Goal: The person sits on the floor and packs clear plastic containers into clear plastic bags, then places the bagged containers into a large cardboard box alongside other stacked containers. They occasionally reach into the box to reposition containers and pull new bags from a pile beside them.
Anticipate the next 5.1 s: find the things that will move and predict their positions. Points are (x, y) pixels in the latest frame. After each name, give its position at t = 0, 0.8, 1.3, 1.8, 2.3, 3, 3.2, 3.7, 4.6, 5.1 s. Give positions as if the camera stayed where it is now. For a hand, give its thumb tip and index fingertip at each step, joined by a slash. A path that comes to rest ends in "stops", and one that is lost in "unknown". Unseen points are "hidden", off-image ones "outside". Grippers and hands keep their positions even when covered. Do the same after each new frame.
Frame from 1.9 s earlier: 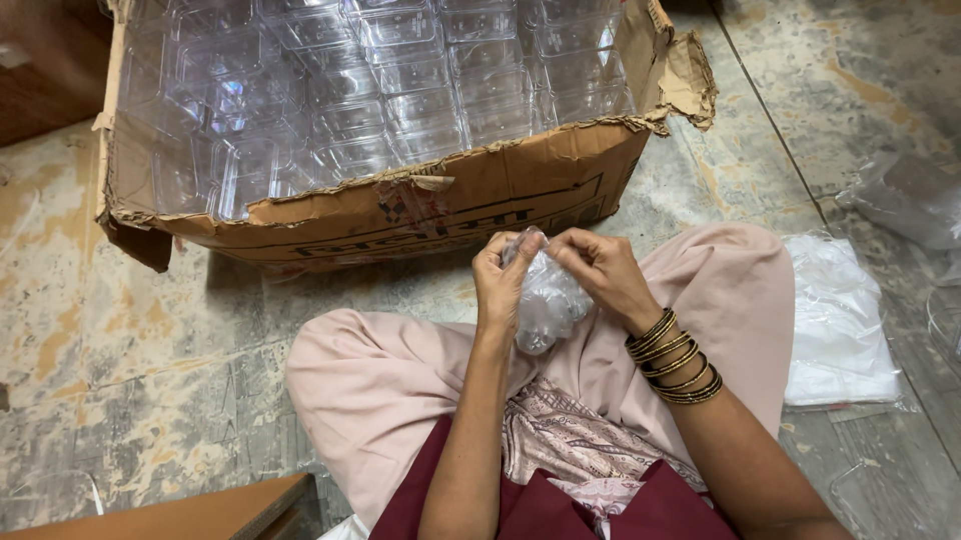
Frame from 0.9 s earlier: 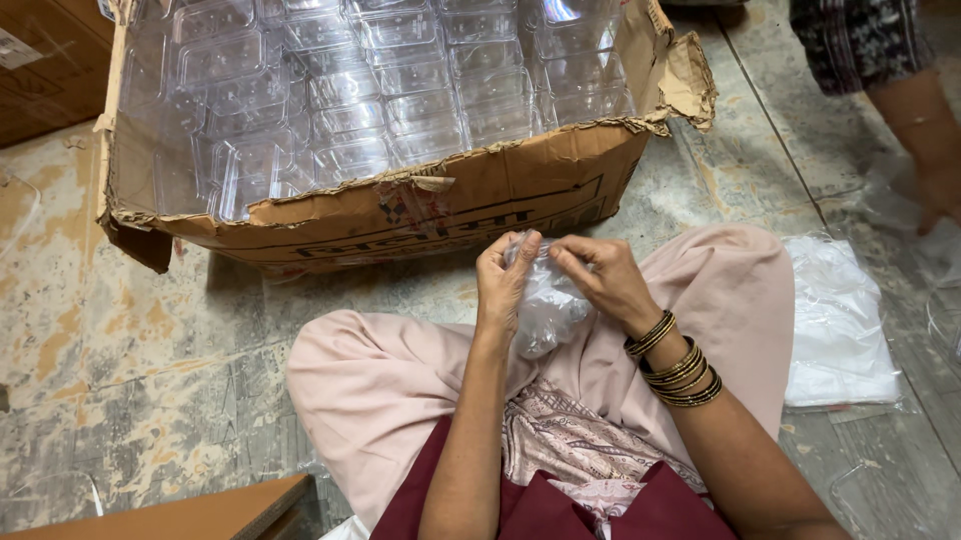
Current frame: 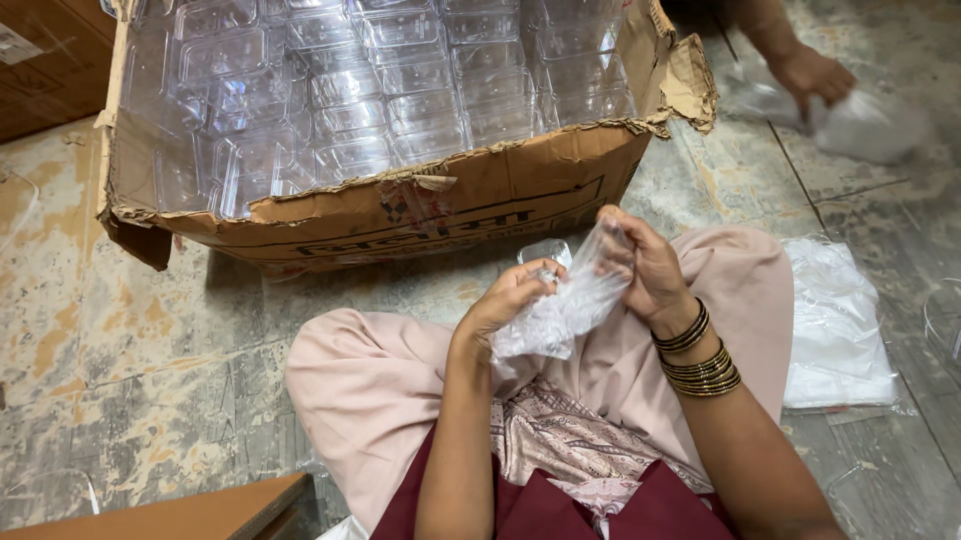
clear plastic bag: (574, 293) (552, 306) (547, 296) (538, 285) (533, 284) (524, 316) (520, 310) (492, 297) (522, 290) (555, 280)
clear plastic bag: hidden hidden hidden hidden hidden hidden hidden hidden (493, 334) (497, 356)
clear plastic container: hidden hidden hidden hidden hidden (578, 261) (578, 261) (578, 261) (557, 246) (567, 244)
left hand: (551, 285)/(558, 285) (552, 273)/(551, 285) (516, 269)/(504, 253) (514, 245)/(509, 228) (524, 265)/(525, 249) (514, 289)/(511, 269) (507, 282)/(500, 278) (478, 273)/(469, 281) (504, 259)/(503, 262) (538, 282)/(539, 289)
right hand: (608, 226)/(603, 222) (593, 248)/(584, 246) (577, 255)/(567, 245) (565, 256)/(557, 247) (569, 255)/(558, 242) (564, 317)/(568, 320) (548, 305)/(548, 292) (495, 333)/(508, 276) (542, 264)/(584, 216) (602, 241)/(585, 246)

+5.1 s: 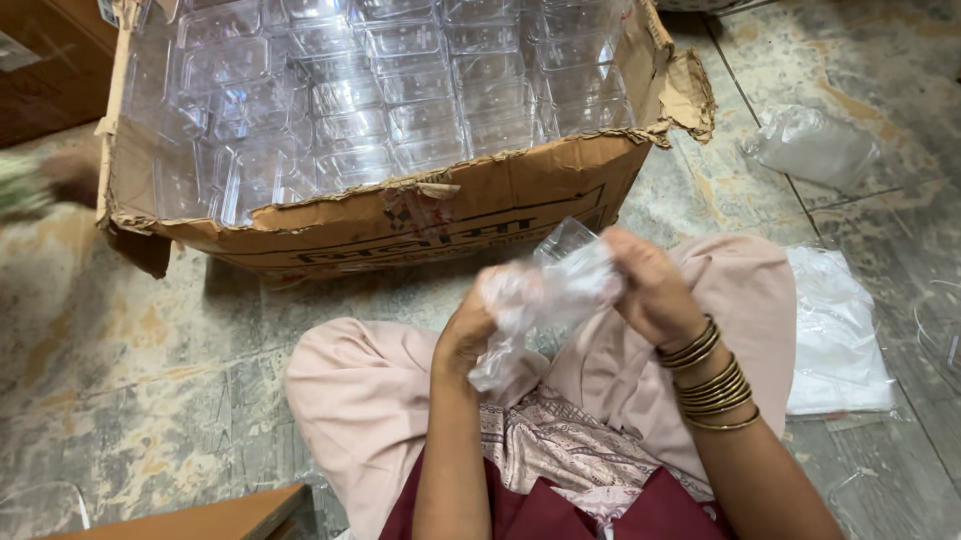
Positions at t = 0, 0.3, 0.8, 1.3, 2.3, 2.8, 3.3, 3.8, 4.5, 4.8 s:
clear plastic bag: (559, 288) (582, 286) (542, 285) (531, 260) (550, 277) (614, 331) (745, 167) (727, 70) stops
clear plastic bag: (500, 364) (520, 354) (519, 331) (510, 312) (519, 324) (520, 326) (515, 323) (507, 310) (489, 293) (503, 298)
clear plastic container: (569, 252) (571, 253) (545, 264) (531, 256) (549, 272) (603, 343) (739, 167) (723, 70) stops
clear plastic container: hidden hidden hidden hidden hidden hidden (590, 266) (590, 266) (519, 277) (518, 280)
left hand: (541, 290)/(542, 297) (540, 289)/(547, 288) (517, 253)/(514, 250) (515, 242)/(517, 235) (515, 250)/(523, 249) (533, 258)/(536, 266) (522, 260)/(544, 257) (526, 256)/(530, 246) (484, 236)/(486, 246) (503, 244)/(500, 259)
right hand: (605, 249)/(587, 255) (620, 255)/(608, 241) (581, 259)/(555, 224) (569, 265)/(557, 250) (575, 265)/(565, 237) (656, 256)/(649, 263) (771, 156)/(762, 171) (606, 225)/(637, 206) (515, 302)/(516, 243) (527, 262)/(526, 244)

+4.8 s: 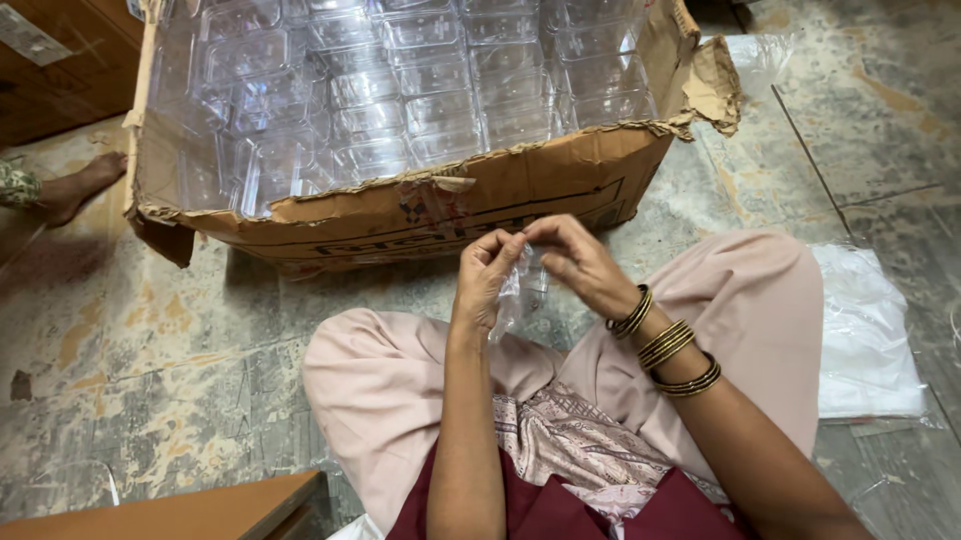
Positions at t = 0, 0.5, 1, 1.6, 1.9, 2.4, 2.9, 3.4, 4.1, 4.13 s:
large cardboard box of containers: (405, 127) (405, 127) (405, 127) (405, 127) (405, 127) (405, 127) (405, 127) (405, 127) (444, 78) (443, 80)
clear plastic bag: (518, 293) (529, 291) (526, 298) (523, 280) (524, 286) (522, 287) (498, 270) (816, 239) (731, 110) (733, 106)
clear plastic container: (533, 282) (533, 282) (533, 282) (522, 266) (527, 275) (525, 288) (494, 269) (803, 239) (730, 110) (731, 106)
left hand: (518, 238)/(516, 253) (531, 240)/(523, 261) (504, 273)/(517, 282) (489, 269)/(488, 258) (500, 263)/(500, 266) (510, 255)/(511, 247) (511, 254)/(520, 250) (528, 210)/(485, 165) (506, 180)/(464, 122) (506, 180)/(464, 121)
right hand: (543, 257)/(542, 239) (558, 242)/(556, 254) (575, 239)/(575, 250) (563, 270)/(542, 235) (560, 265)/(536, 238) (534, 281)/(528, 252) (548, 269)/(545, 266) (931, 221)/outside (742, 117)/(765, 95) (735, 128)/(761, 105)

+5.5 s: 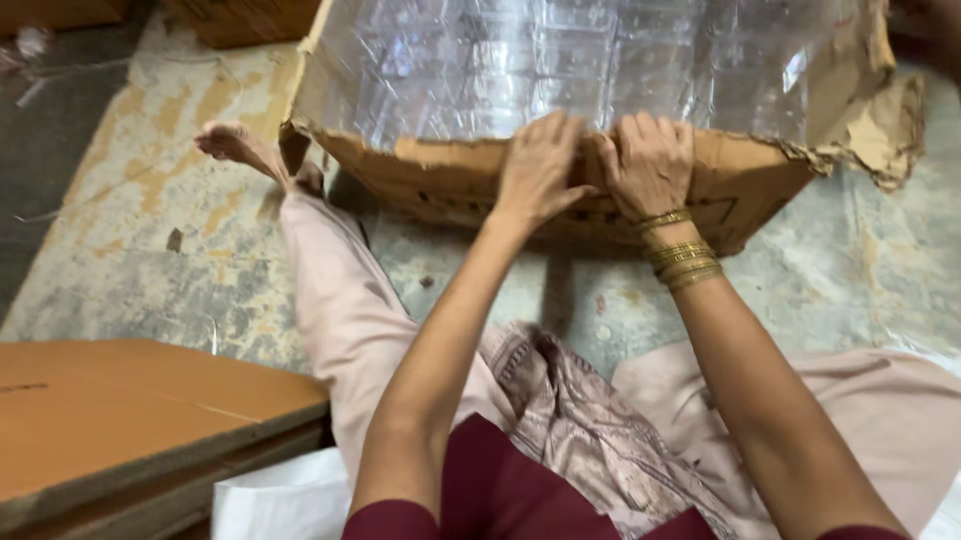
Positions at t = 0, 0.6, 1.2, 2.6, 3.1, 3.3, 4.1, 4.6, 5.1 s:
large cardboard box of containers: (578, 98) (558, 92) (524, 115) (535, 137) stops
stack of clear plastic containers: hidden hidden hidden (737, 215) (649, 305) (635, 310) (638, 320) stops
stack of clear plastic containers: hidden hidden hidden (540, 312) (587, 334) hidden hidden hidden hidden
left hand: (592, 183)/(566, 114) (522, 238)/(475, 222) (535, 279)/(506, 246) (542, 366)/(505, 257) (623, 378)/(603, 289) (490, 265)/(484, 250) (424, 185)/(353, 143) (410, 169)/(338, 138) (409, 171)/(345, 144)
right hand: (594, 130)/(616, 133) (624, 195)/(636, 198) (452, 171)/(389, 157) (701, 261)/(783, 187) (631, 337)/(665, 293) (601, 324)/(630, 294) (411, 144)/(445, 47) (410, 137)/(447, 46) (406, 140)/(431, 46)

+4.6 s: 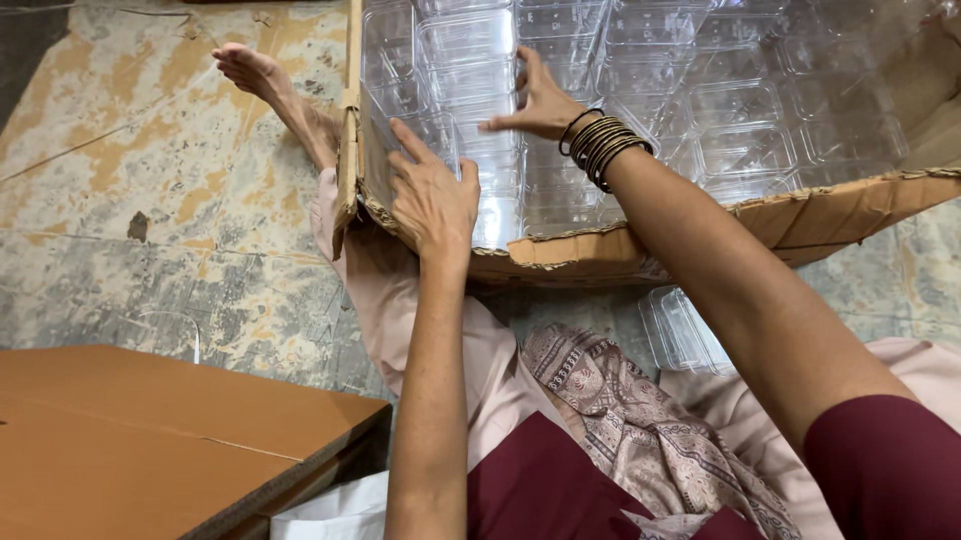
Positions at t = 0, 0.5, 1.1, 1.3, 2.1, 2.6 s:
stack of clear plastic containers: (473, 83) (472, 86) (941, 171) (904, 291) (813, 320) (794, 315)
stack of clear plastic containers: (428, 153) (426, 158) (510, 295) (624, 330) (636, 312) (648, 309)
left hand: (464, 161)/(387, 121) (463, 163)/(394, 128) (516, 296)/(458, 241) (633, 349)/(585, 295) (666, 352)/(626, 295) (673, 329)/(618, 292)
right hand: (469, 125)/(510, 23) (463, 128)/(501, 22) (847, 239)/outside (859, 339)/outside (794, 350)/(861, 331) (687, 381)/(720, 330)

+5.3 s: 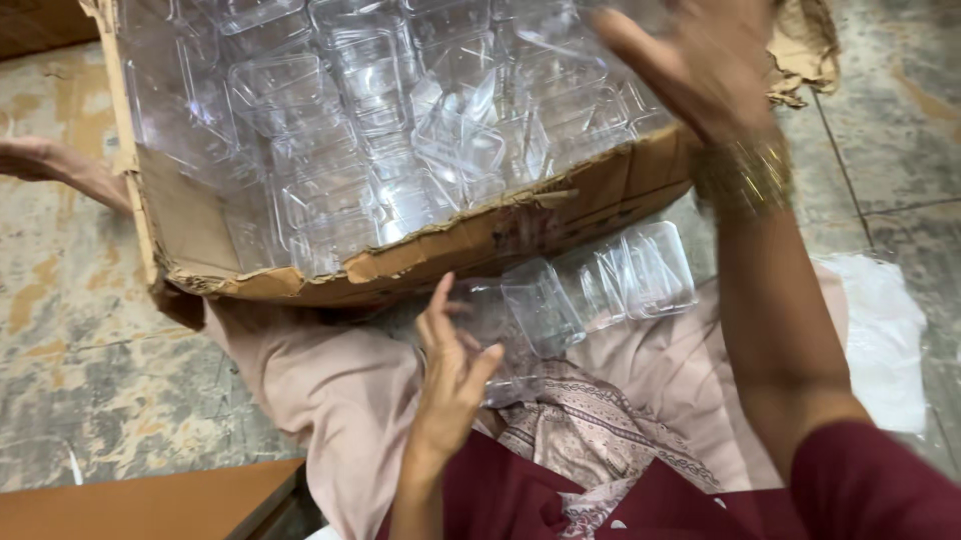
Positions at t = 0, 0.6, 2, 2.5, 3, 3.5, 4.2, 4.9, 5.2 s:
stack of clear plastic containers: hidden (602, 281) (555, 298) stops
clear plastic bag: hidden hidden (874, 340) (874, 340) (865, 341) (886, 346) (877, 342) (908, 340) outside
left hand: (501, 344)/(442, 271) (472, 298)/(469, 283) (409, 328)/(405, 315) (438, 341)/(435, 336) (437, 335)/(435, 327) (443, 335)/(443, 319) (459, 336)/(464, 331) (463, 343)/(464, 338) (468, 350)/(467, 345)

